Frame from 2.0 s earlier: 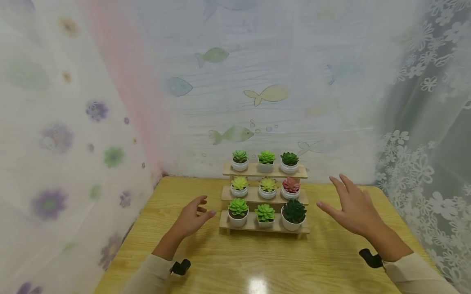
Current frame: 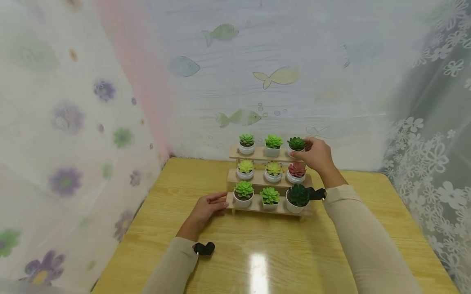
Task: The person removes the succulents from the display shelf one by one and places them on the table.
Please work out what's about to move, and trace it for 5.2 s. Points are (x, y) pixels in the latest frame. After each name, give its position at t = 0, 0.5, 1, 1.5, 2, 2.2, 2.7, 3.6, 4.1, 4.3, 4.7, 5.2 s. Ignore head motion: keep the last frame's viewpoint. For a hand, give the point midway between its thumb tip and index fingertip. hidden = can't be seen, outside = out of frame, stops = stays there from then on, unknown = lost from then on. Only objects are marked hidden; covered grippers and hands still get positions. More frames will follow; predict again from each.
small dark green succulent in round white pot: (297, 146) (296, 146) (294, 152) (284, 162) (265, 184) (258, 193) (239, 216) (224, 225) stops
right hand: (295, 146) (295, 146) (292, 152) (282, 162) (263, 183) (255, 192) (234, 216) (221, 225) (220, 223) (219, 223) (219, 223) (223, 224)

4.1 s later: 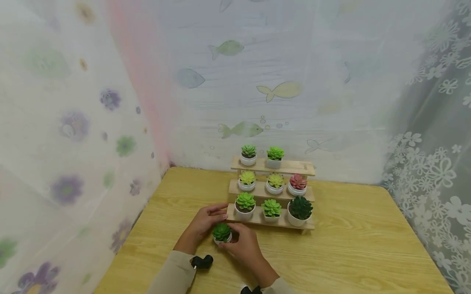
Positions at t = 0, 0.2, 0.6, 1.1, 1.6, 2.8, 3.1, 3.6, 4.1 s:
right hand: (220, 234) (219, 234) (219, 234) (224, 235) (228, 225) (255, 182) (263, 173) (271, 165) (274, 156)

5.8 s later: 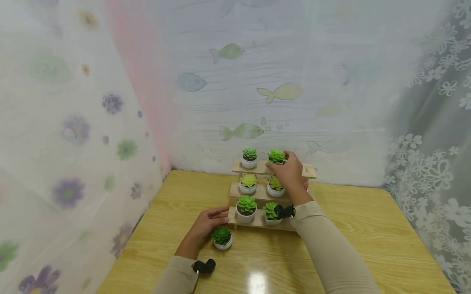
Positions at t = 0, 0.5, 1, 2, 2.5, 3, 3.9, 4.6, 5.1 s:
bright green succulent in square white pot: (276, 158) (277, 159) (277, 160) (275, 165) (269, 177) (261, 191) (256, 221) (248, 235) (245, 239)
right hand: (273, 156) (274, 155) (275, 156) (274, 164) (267, 178) (262, 193) (257, 222) (249, 237) (246, 240)

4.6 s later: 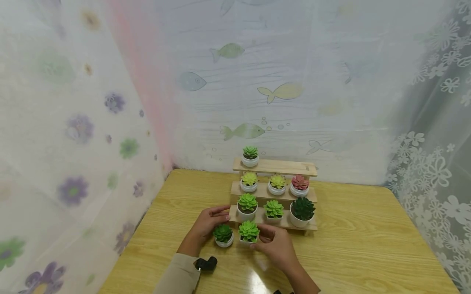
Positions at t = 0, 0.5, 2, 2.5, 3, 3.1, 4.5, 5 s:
right hand: (250, 235) (247, 238) (243, 237) (243, 238) (248, 237) (250, 234) (253, 182) (253, 172)

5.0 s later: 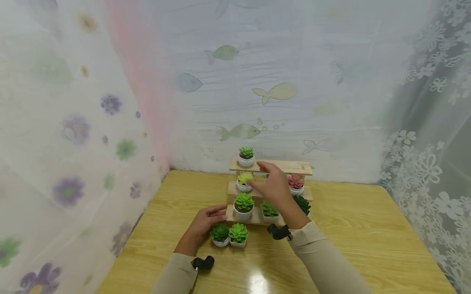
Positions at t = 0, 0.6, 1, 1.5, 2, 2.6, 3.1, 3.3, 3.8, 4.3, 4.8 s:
pale green succulent in round white pot: (246, 156) (246, 156) (246, 156) (246, 156) (247, 155) (249, 161) (254, 165) (256, 166) (262, 179) (265, 198) (267, 219)
left hand: (225, 210) (225, 210) (225, 211) (225, 210) (225, 209) (227, 217) (229, 225) stops
right hand: (249, 171) (249, 161) (248, 158) (244, 159) (247, 158) (247, 163) (251, 168) (253, 170) (258, 182) (263, 203) (266, 221)

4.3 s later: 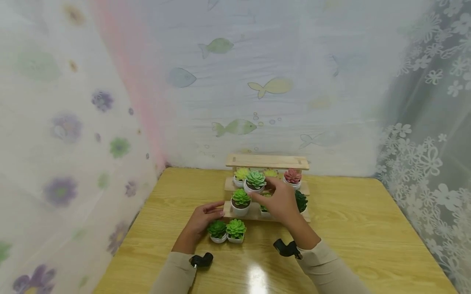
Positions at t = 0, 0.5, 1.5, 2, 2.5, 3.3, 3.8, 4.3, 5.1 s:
pale green succulent in round white pot: (255, 182) (255, 201) (256, 226) (258, 232) stops
right hand: (251, 186) (253, 202) (252, 229) (254, 234) stops

